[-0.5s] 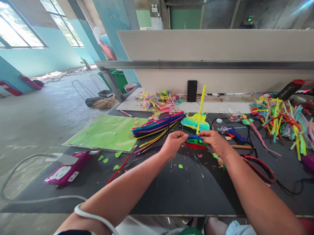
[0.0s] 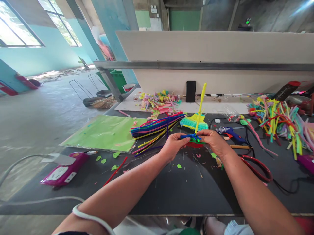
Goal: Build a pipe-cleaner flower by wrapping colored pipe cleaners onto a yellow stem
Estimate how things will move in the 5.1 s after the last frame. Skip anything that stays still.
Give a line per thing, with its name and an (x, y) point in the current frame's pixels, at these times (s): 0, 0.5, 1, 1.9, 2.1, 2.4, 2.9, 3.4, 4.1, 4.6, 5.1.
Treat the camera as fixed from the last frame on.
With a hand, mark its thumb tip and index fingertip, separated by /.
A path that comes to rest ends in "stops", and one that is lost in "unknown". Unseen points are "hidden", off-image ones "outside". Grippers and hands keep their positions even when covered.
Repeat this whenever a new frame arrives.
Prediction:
red, green and blue pipe-cleaner flower with yellow stem: (195, 136) (194, 136) (193, 139) (191, 138) (188, 135) (192, 134) (191, 135) (194, 136) (196, 134) (196, 134) (193, 135)
left hand: (191, 138)/(189, 140) (190, 138)/(188, 139) (191, 138)/(190, 138) (189, 137)/(188, 138) (186, 134)/(185, 135) (191, 140)/(192, 137) (183, 138)/(191, 132) (183, 130)/(186, 133) (183, 129)/(185, 136) (187, 133)/(187, 136) (185, 131)/(187, 132)
right hand: (197, 138)/(196, 135) (196, 137)/(195, 134) (194, 139)/(192, 137) (194, 136)/(192, 134) (195, 136)/(194, 132) (198, 133)/(197, 132) (199, 131)/(194, 132) (198, 132)/(197, 130) (197, 135)/(198, 133) (197, 134)/(199, 133) (202, 131)/(203, 134)

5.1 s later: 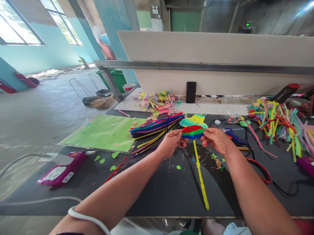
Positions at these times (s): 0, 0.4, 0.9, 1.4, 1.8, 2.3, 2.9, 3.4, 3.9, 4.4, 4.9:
red, green and blue pipe-cleaner flower with yellow stem: (193, 136) (194, 136) (194, 137) (194, 138) (195, 137) (196, 137) (197, 138) (193, 134) (197, 131) (194, 127) (193, 127)
left hand: (185, 132)/(187, 133) (184, 133)/(185, 135) (184, 135)/(184, 137) (184, 137)/(183, 139) (183, 135)/(184, 136) (184, 135)/(185, 136) (185, 136)/(186, 137) (184, 134)/(182, 135) (185, 133)/(187, 136) (181, 132)/(183, 132) (180, 131)/(182, 132)
right hand: (202, 133)/(203, 135) (203, 130)/(204, 132) (201, 132)/(202, 134) (201, 132)/(202, 134) (204, 128)/(205, 131) (203, 129)/(205, 132) (204, 129)/(205, 131) (204, 128)/(203, 131) (208, 128)/(209, 130) (209, 132)/(205, 129) (207, 131)/(204, 127)

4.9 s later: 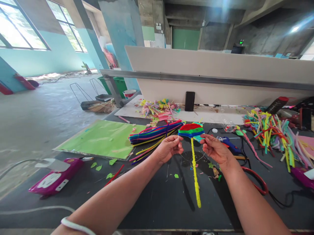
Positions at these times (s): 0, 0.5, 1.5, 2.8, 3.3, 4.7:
red, green and blue pipe-cleaner flower with yellow stem: (191, 135) (187, 131) (180, 137) (185, 138) (189, 142) (194, 149)
left hand: (179, 139)/(181, 140) (176, 136)/(178, 136) (185, 145)/(190, 144) (187, 148)/(187, 151) (191, 150)/(192, 155) (190, 157)/(191, 161)
right hand: (205, 139)/(202, 136) (195, 146)/(192, 142) (189, 154)/(186, 151) (193, 143)/(192, 139) (197, 140)/(196, 138) (196, 143)/(193, 140)

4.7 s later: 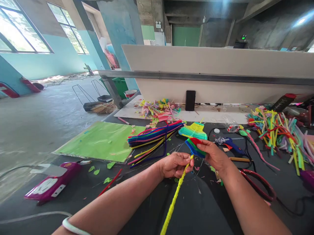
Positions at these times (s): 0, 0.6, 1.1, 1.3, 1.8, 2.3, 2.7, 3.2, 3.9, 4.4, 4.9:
red, green and blue pipe-cleaner flower with yellow stem: (195, 151) (195, 152) (195, 153) (194, 154) (190, 147) (191, 148) (195, 151) (193, 152) (192, 152) (191, 153) (191, 154)
left hand: (191, 160)/(192, 165) (192, 161)/(195, 166) (192, 161)/(196, 166) (192, 162)/(196, 166) (190, 155)/(191, 158) (189, 157)/(190, 159) (190, 155)/(192, 156) (188, 150)/(186, 149) (188, 151)/(185, 151) (187, 150)/(190, 148) (192, 158)/(191, 156)
right hand: (197, 146)/(194, 142) (196, 153)/(193, 143) (195, 155)/(192, 143) (195, 155)/(192, 142) (203, 138)/(199, 135) (208, 135)/(200, 137) (198, 148)/(196, 143) (198, 145)/(195, 146) (193, 155)/(191, 148) (194, 151)/(192, 147) (193, 152)/(191, 148)

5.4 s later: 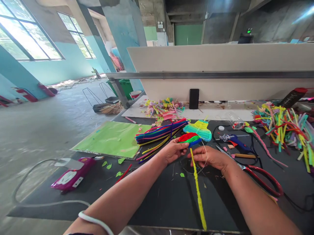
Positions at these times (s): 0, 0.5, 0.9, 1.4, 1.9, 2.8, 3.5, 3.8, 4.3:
red, green and blue pipe-cleaner flower with yellow stem: (190, 143) (193, 146) (191, 144) (190, 143) (191, 143) (198, 140) (195, 138) (192, 139) (200, 147)
left hand: (189, 145)/(187, 143) (190, 144)/(191, 143) (190, 142)/(188, 142) (189, 141)/(189, 140) (189, 141)/(189, 140) (188, 141)/(186, 145) (196, 149)/(191, 136) (193, 144)/(193, 141) (192, 143)/(196, 145)
right hand: (194, 158)/(189, 159) (201, 139)/(203, 147) (202, 140)/(202, 147) (204, 148)/(201, 145) (205, 148)/(200, 143) (209, 140)/(209, 138) (204, 140)/(202, 137) (208, 134)/(206, 130) (203, 142)/(202, 143)

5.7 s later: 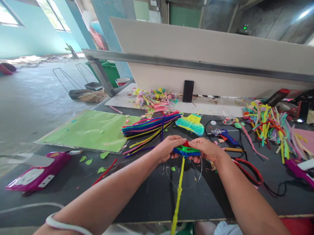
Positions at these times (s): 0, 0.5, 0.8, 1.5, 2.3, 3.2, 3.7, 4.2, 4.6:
red, green and blue pipe-cleaner flower with yellow stem: (185, 152) (195, 140) (196, 140) (201, 134) (187, 130) (190, 132) (187, 127) (190, 127) (185, 127)
left hand: (188, 139)/(184, 146) (185, 139)/(181, 144) (186, 140)/(183, 142) (198, 161)/(193, 164) (177, 130)/(175, 135) (181, 133)/(177, 138) (174, 128)/(174, 132) (183, 137)/(186, 135) (178, 133)/(185, 135)
right hand: (188, 143)/(186, 151) (199, 131)/(197, 138) (200, 131)/(197, 137) (206, 128)/(205, 132) (202, 129)/(199, 131) (201, 132)/(200, 135) (199, 132)/(198, 132) (202, 130)/(201, 130) (200, 131)/(198, 130)

